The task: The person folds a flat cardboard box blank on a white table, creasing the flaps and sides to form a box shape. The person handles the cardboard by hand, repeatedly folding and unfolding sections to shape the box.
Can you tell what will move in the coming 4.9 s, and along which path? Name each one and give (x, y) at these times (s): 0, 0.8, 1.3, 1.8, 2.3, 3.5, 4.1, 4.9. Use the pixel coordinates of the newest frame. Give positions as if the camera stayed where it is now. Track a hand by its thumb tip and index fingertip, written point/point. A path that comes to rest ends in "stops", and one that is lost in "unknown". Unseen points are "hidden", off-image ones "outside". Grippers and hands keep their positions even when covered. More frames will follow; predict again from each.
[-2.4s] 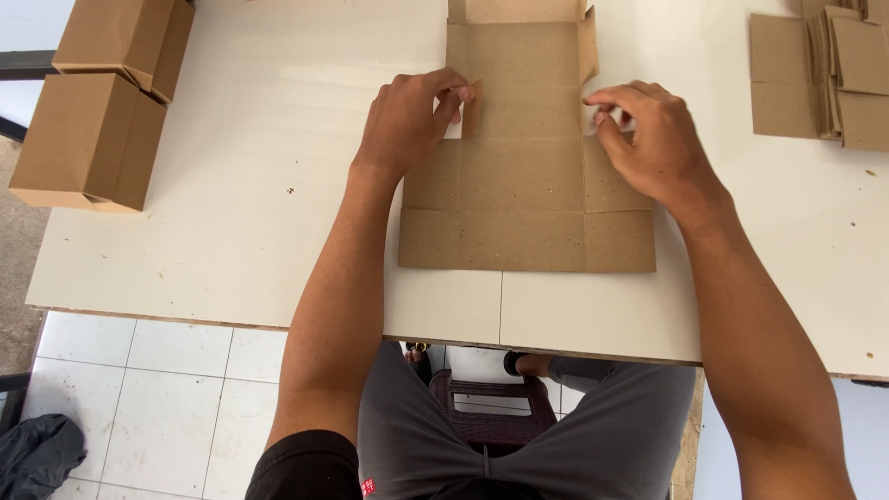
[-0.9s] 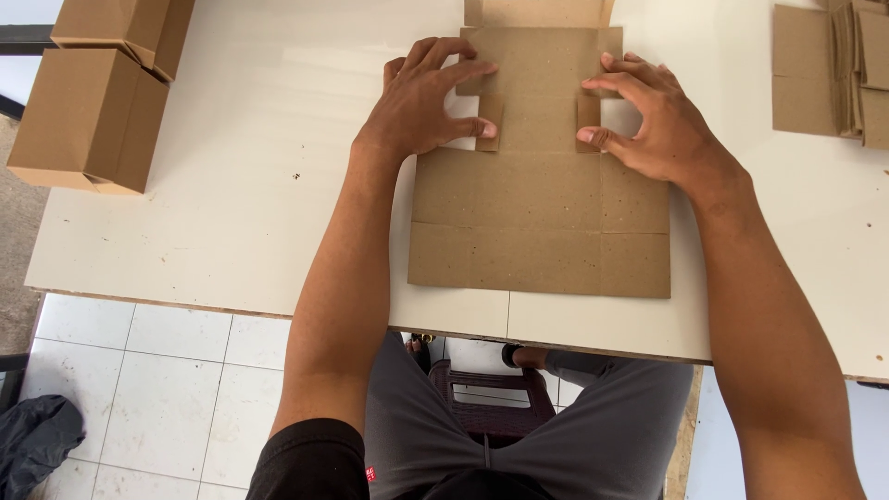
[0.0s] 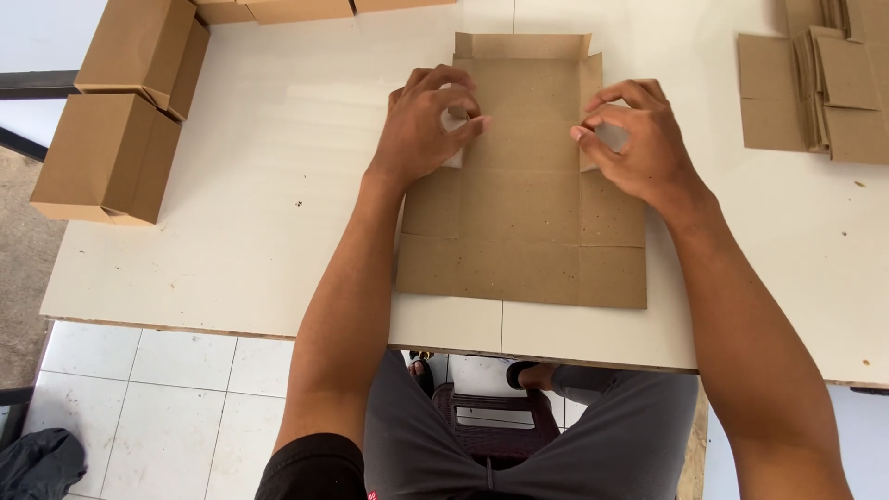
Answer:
flat brown cardboard box blank: (522, 175) (528, 178) (525, 222) (524, 220) (524, 219) (530, 233) (525, 229) (498, 143)
left hand: (486, 122)/(469, 128) (481, 137)/(483, 90) (470, 125)/(478, 131) (480, 108)/(482, 69) (460, 113)/(465, 97) (460, 107)/(477, 118) (483, 197)/(513, 147) (477, 136)/(456, 141)
right hand: (576, 133)/(585, 135) (556, 149)/(569, 104) (562, 136)/(561, 134) (559, 132)/(554, 92) (583, 123)/(578, 119) (599, 113)/(578, 86) (627, 109)/(585, 106) (667, 137)/(638, 110)

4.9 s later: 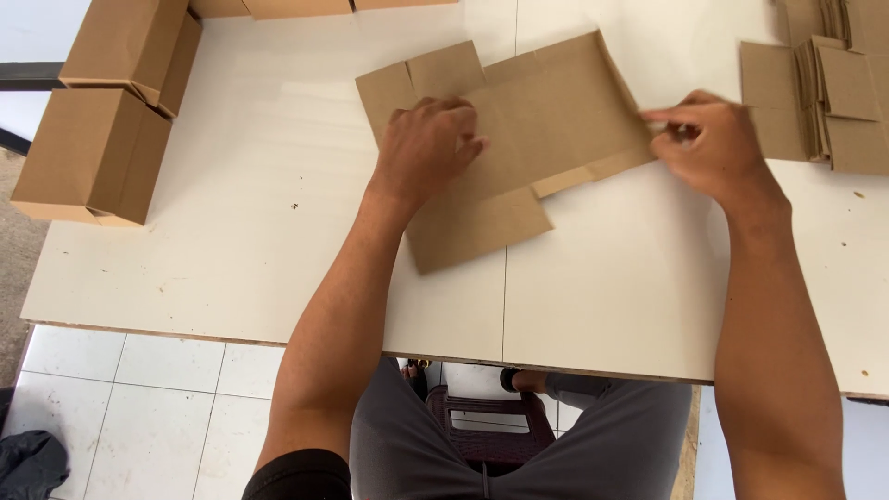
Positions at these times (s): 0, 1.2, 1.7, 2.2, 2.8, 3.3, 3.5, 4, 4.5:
flat brown cardboard box blank: (500, 147) (464, 153) stops
left hand: (479, 140)/(457, 145) (564, 204)/(590, 186) (564, 207)/(594, 179) (565, 208)/(576, 167) (562, 207)/(577, 171) (564, 207)/(578, 170) (561, 237)/(583, 171) (554, 186)/(580, 159) (558, 189)/(588, 192)
right hand: (671, 143)/(642, 116) (603, 127)/(586, 92) (604, 188)/(619, 97) (586, 143)/(590, 141) (619, 117)/(620, 80) (610, 118)/(611, 112) (607, 158)/(621, 154) (624, 227)/(609, 186) (624, 198)/(625, 159)

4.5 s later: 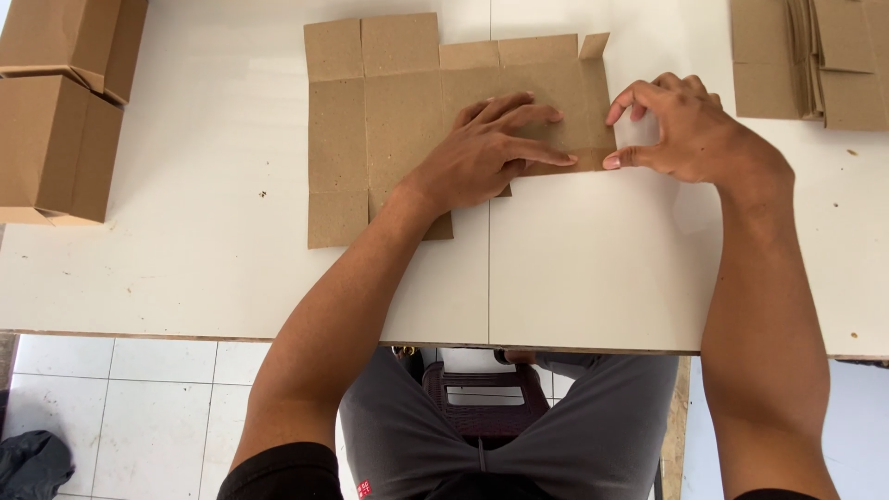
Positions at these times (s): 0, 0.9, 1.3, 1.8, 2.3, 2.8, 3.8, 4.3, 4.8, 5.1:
flat brown cardboard box blank: (446, 128) (466, 143) (467, 143) (469, 140) (471, 141) (470, 140) (464, 130) (466, 135) (471, 130) (476, 134)
left hand: (541, 163)/(572, 165) (556, 235)/(587, 186) (559, 230)/(589, 184) (556, 234)/(591, 180) (566, 224)/(592, 183) (562, 198)/(590, 169) (545, 179)/(547, 113) (454, 101)/(460, 44) (502, 119)/(513, 80) (449, 96)/(466, 67)
right hand: (611, 170)/(612, 129) (577, 106)/(576, 52) (557, 106)/(548, 97) (628, 86)/(645, 109) (588, 106)/(582, 93) (581, 126)/(578, 88) (556, 199)/(552, 105) (602, 138)/(571, 116) (574, 149)/(562, 104) (580, 162)/(567, 100)

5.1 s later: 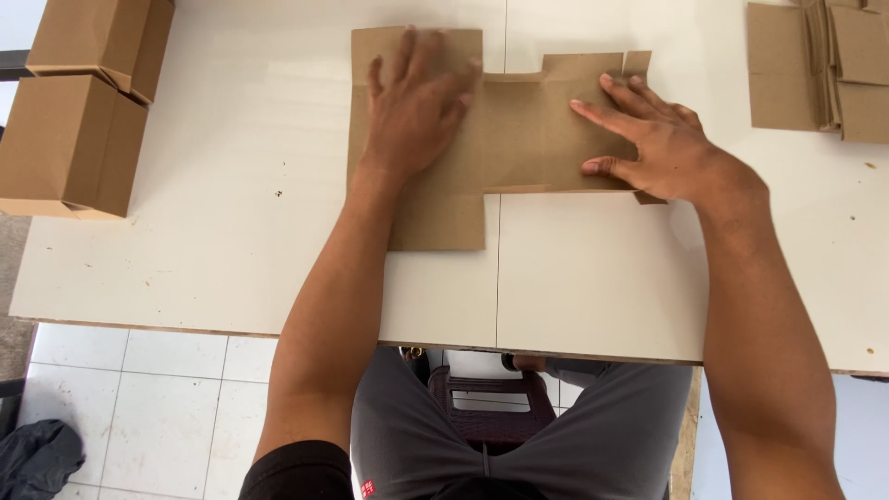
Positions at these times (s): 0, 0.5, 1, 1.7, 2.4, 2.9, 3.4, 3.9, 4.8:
flat brown cardboard box blank: (486, 136) (500, 138) (505, 134) (541, 105) (544, 105) (544, 100) (554, 106) (546, 123) (528, 136)
left hand: (461, 99)/(478, 70) (452, 82)/(443, 28) (486, 85)/(479, 97) (491, 202)/(516, 112) (476, 115)/(496, 81) (476, 108)/(495, 69) (499, 178)/(511, 94) (460, 102)/(486, 66) (391, 83)/(394, 44)
right hand: (589, 165)/(578, 105) (621, 175)/(584, 131) (614, 145)/(597, 105) (650, 124)/(636, 82) (652, 126)/(635, 85) (652, 125)/(637, 81) (590, 143)/(587, 95) (543, 229)/(506, 194) (548, 209)/(520, 154)

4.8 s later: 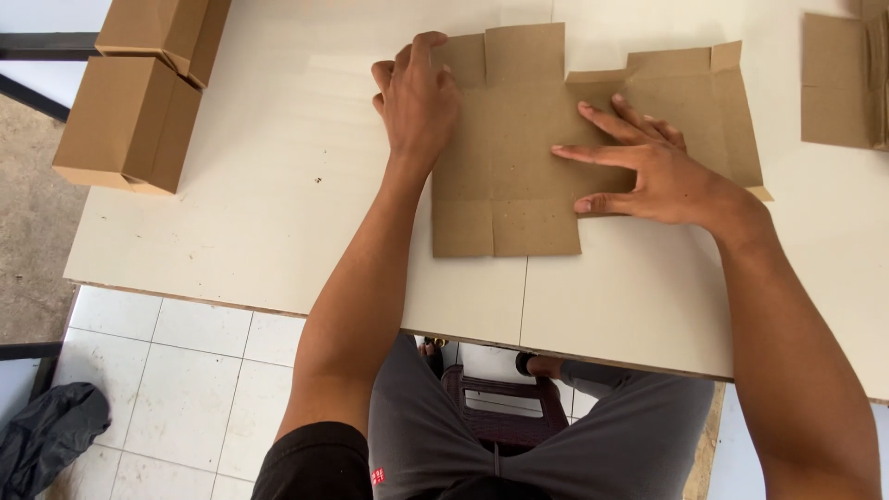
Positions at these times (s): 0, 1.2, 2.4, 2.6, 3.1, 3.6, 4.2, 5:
flat brown cardboard box blank: (567, 139) (604, 135) (628, 138) (629, 139) (595, 125) (590, 118) (589, 122) (635, 102)
left hand: (434, 81)/(441, 43) (541, 106)/(541, 56) (522, 143)/(608, 124) (596, 94)/(631, 56) (498, 78)/(518, 6) (502, 87)/(487, 10) (459, 61)/(474, 28) (528, 130)/(536, 99)
right hand: (582, 213)/(558, 156) (585, 190)/(570, 133) (603, 190)/(582, 151) (606, 176)/(586, 141) (614, 162)/(593, 125) (612, 159)/(593, 121) (614, 162)/(593, 125) (682, 106)/(692, 73)

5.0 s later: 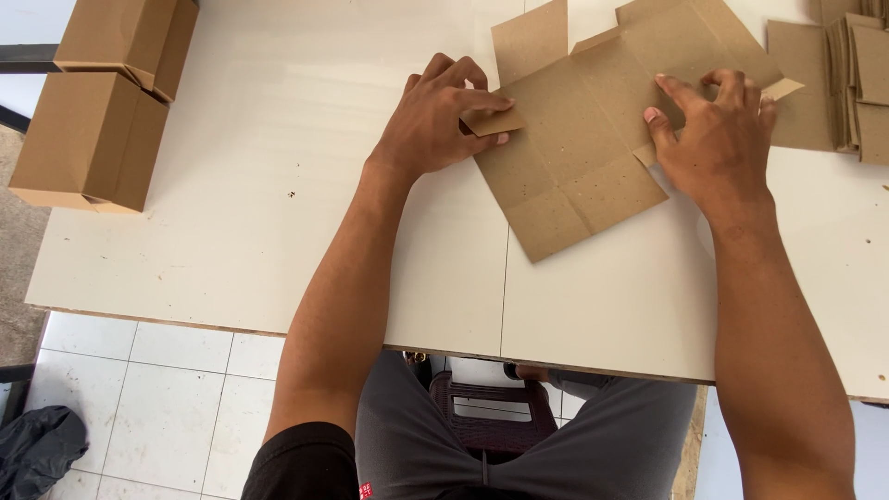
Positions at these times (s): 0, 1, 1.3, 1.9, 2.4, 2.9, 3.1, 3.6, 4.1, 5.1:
flat brown cardboard box blank: (606, 111) (596, 116) (593, 120) (597, 108) (599, 104) (597, 102) (599, 103) (602, 111) (598, 114) (587, 131)
left hand: (502, 141)/(509, 110) (442, 115)/(469, 58) (432, 130)/(455, 44) (463, 135)/(480, 126) (515, 190)/(554, 158) (543, 167)/(543, 163) (540, 171)/(556, 139) (563, 168)/(585, 152) (570, 133)/(580, 126) (520, 120)/(528, 120)
right hand: (651, 113)/(660, 81) (684, 84)/(673, 67) (700, 98)/(705, 98) (697, 138)/(690, 89) (646, 106)/(636, 111) (637, 136)/(645, 128) (627, 146)/(642, 124) (602, 152)/(604, 134) (647, 121)/(619, 117) (660, 110)/(642, 108)

